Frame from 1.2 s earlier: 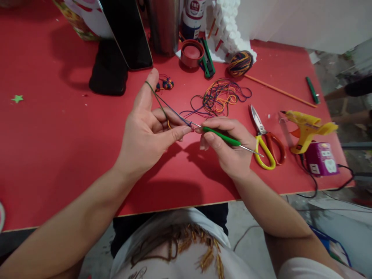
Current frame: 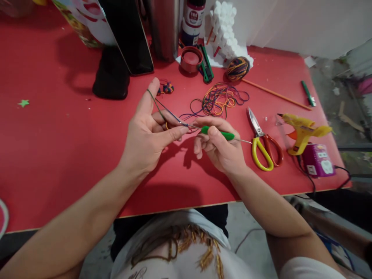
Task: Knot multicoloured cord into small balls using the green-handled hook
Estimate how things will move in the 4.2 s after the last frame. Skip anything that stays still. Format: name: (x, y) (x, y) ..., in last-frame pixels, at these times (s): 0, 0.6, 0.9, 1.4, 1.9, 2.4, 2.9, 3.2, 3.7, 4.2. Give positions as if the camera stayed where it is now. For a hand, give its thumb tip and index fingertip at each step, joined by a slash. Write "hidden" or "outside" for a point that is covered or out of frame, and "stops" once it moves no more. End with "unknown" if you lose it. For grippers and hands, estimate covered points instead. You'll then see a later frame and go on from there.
green-handled crochet hook: (218, 133) (228, 136) (240, 122) (234, 121) (231, 123) (232, 125) (229, 135) (230, 139) (217, 150) (222, 146)
multicoloured cord being knotted: (187, 126) (191, 132) (194, 126) (196, 129) (192, 137) (192, 138) (190, 135) (190, 133) (188, 125) (188, 126)
left hand: (191, 129)/(158, 80) (198, 135)/(166, 82) (203, 126)/(165, 56) (204, 131)/(173, 83) (196, 139)/(184, 91) (194, 141)/(188, 94) (194, 138)/(182, 97) (192, 134)/(175, 105) (192, 129)/(175, 105) (195, 130)/(179, 99)
right hand: (208, 129)/(197, 121) (210, 129)/(193, 122) (214, 108)/(188, 117) (214, 117)/(203, 124) (209, 125)/(205, 132) (207, 129)/(204, 135) (202, 134)/(200, 143) (202, 135)/(193, 139) (192, 141)/(187, 130) (195, 139)/(188, 131)

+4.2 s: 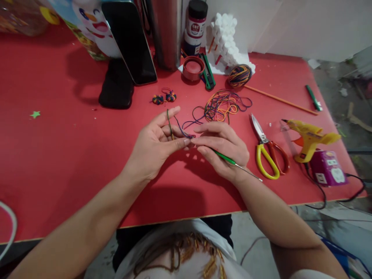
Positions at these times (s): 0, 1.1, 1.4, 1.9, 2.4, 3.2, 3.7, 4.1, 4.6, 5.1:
green-handled crochet hook: (224, 158) (225, 149) (223, 150) (222, 153) (213, 163) (210, 153) (225, 144) (230, 140) (230, 139) (222, 138)
multicoloured cord being knotted: (191, 136) (190, 136) (190, 135) (189, 134) (188, 134) (187, 133) (187, 134) (190, 143) (191, 145) (188, 133)
left hand: (197, 141)/(181, 108) (191, 138)/(183, 118) (190, 136)/(181, 113) (193, 134)/(181, 107) (195, 136)/(176, 104) (190, 135)/(168, 91) (190, 137)/(178, 95) (192, 144)/(188, 106) (196, 144)/(191, 107) (193, 136)/(173, 96)
right hand: (197, 149)/(190, 142) (200, 141)/(192, 136) (197, 143)/(191, 137) (199, 144)/(191, 139) (195, 149)/(185, 140) (191, 147)/(188, 140) (202, 139)/(199, 139) (207, 139)/(206, 140) (211, 138)/(208, 141) (211, 131)/(205, 131)

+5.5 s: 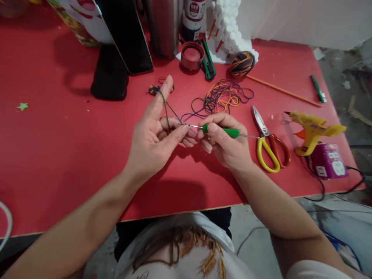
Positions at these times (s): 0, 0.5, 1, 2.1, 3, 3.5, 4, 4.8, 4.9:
green-handled crochet hook: (223, 131) (222, 141) (210, 154) (220, 150) (240, 145) (227, 139) (220, 129) (231, 134) (233, 134)
multicoloured cord being knotted: (187, 126) (188, 127) (191, 130) (186, 129) (183, 134) (192, 136) (192, 132) (196, 144) (197, 145)
left hand: (193, 126)/(167, 79) (195, 128)/(165, 83) (198, 131)/(183, 90) (196, 131)/(186, 82) (187, 135)/(199, 98) (198, 139)/(195, 96) (198, 136)/(189, 93) (203, 146)/(201, 106) (201, 148)/(202, 107)
right hand: (209, 126)/(203, 124) (203, 135)/(198, 133) (189, 151)/(186, 138) (199, 149)/(193, 139) (215, 146)/(210, 140) (216, 138)/(206, 132) (216, 116)/(203, 126) (217, 130)/(211, 138) (216, 132)/(212, 139)

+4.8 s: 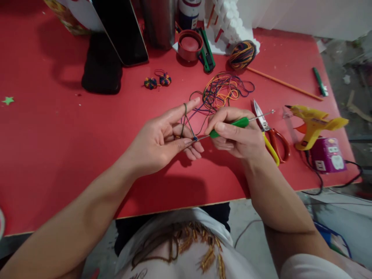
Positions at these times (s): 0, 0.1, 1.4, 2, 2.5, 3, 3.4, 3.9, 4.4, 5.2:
green-handled crochet hook: (231, 127) (234, 128) (237, 138) (230, 140) (207, 150) (208, 152) (212, 152) (205, 152) (214, 145) (228, 133)
multicoloured cord being knotted: (195, 139) (195, 140) (190, 133) (188, 131) (185, 122) (184, 126) (186, 125) (186, 123) (185, 125) (184, 135)
left hand: (202, 141)/(200, 99) (200, 143)/(201, 100) (193, 137)/(188, 103) (195, 137)/(190, 105) (190, 131)/(181, 98) (190, 132)/(184, 100) (190, 131)/(182, 91) (190, 130)/(184, 97) (191, 132)/(183, 86) (195, 134)/(191, 101)
right hand: (217, 123)/(210, 132) (215, 126)/(211, 133) (209, 136)/(204, 142) (203, 139)/(195, 140) (188, 140)/(186, 130) (186, 143)/(186, 130) (188, 142)/(187, 134) (187, 143)/(186, 130) (191, 139)/(189, 134) (207, 134)/(204, 134)

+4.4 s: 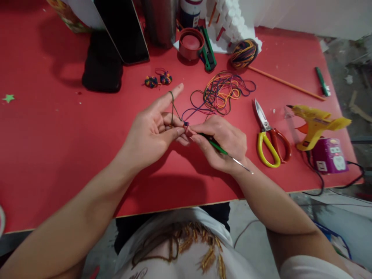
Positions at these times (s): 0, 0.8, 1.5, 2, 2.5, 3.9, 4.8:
green-handled crochet hook: (214, 144) (229, 133) (224, 125) (221, 126) (221, 123) (214, 142) (239, 136)
multicoloured cord being knotted: (186, 124) (184, 134) (188, 122) (186, 122) (188, 116) (183, 119) (181, 127)
left hand: (192, 131)/(184, 85) (195, 133)/(192, 99) (193, 125)/(189, 92) (192, 127)/(183, 87) (190, 116)/(185, 85) (192, 121)/(189, 84) (184, 126)/(194, 95)
right hand: (191, 138)/(189, 133) (208, 133)/(204, 133) (211, 118)/(204, 120) (210, 117)/(202, 120) (210, 112)/(202, 117) (192, 140)/(188, 133) (223, 127)/(213, 130)

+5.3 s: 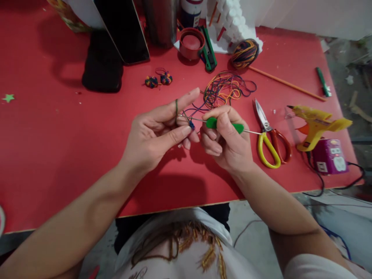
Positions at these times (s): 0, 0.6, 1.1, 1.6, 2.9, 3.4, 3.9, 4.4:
green-handled crochet hook: (224, 126) (222, 125) (221, 129) (219, 124) (232, 140) (225, 150) (223, 149) (214, 148)
multicoloured cord being knotted: (191, 125) (189, 119) (188, 120) (187, 121) (189, 132) (186, 126) (185, 124) (185, 123)
left hand: (194, 129)/(198, 91) (194, 125)/(196, 99) (196, 126)/(194, 94) (197, 127)/(191, 91) (193, 135)/(200, 103) (193, 130)/(186, 95) (195, 128)/(182, 90) (192, 126)/(178, 88)
right hand: (219, 111)/(206, 119) (216, 110)/(205, 119) (212, 117)/(202, 120) (211, 109)/(201, 119) (205, 134)/(203, 142) (199, 142)/(192, 140) (197, 143)/(190, 137) (191, 144)/(188, 134)

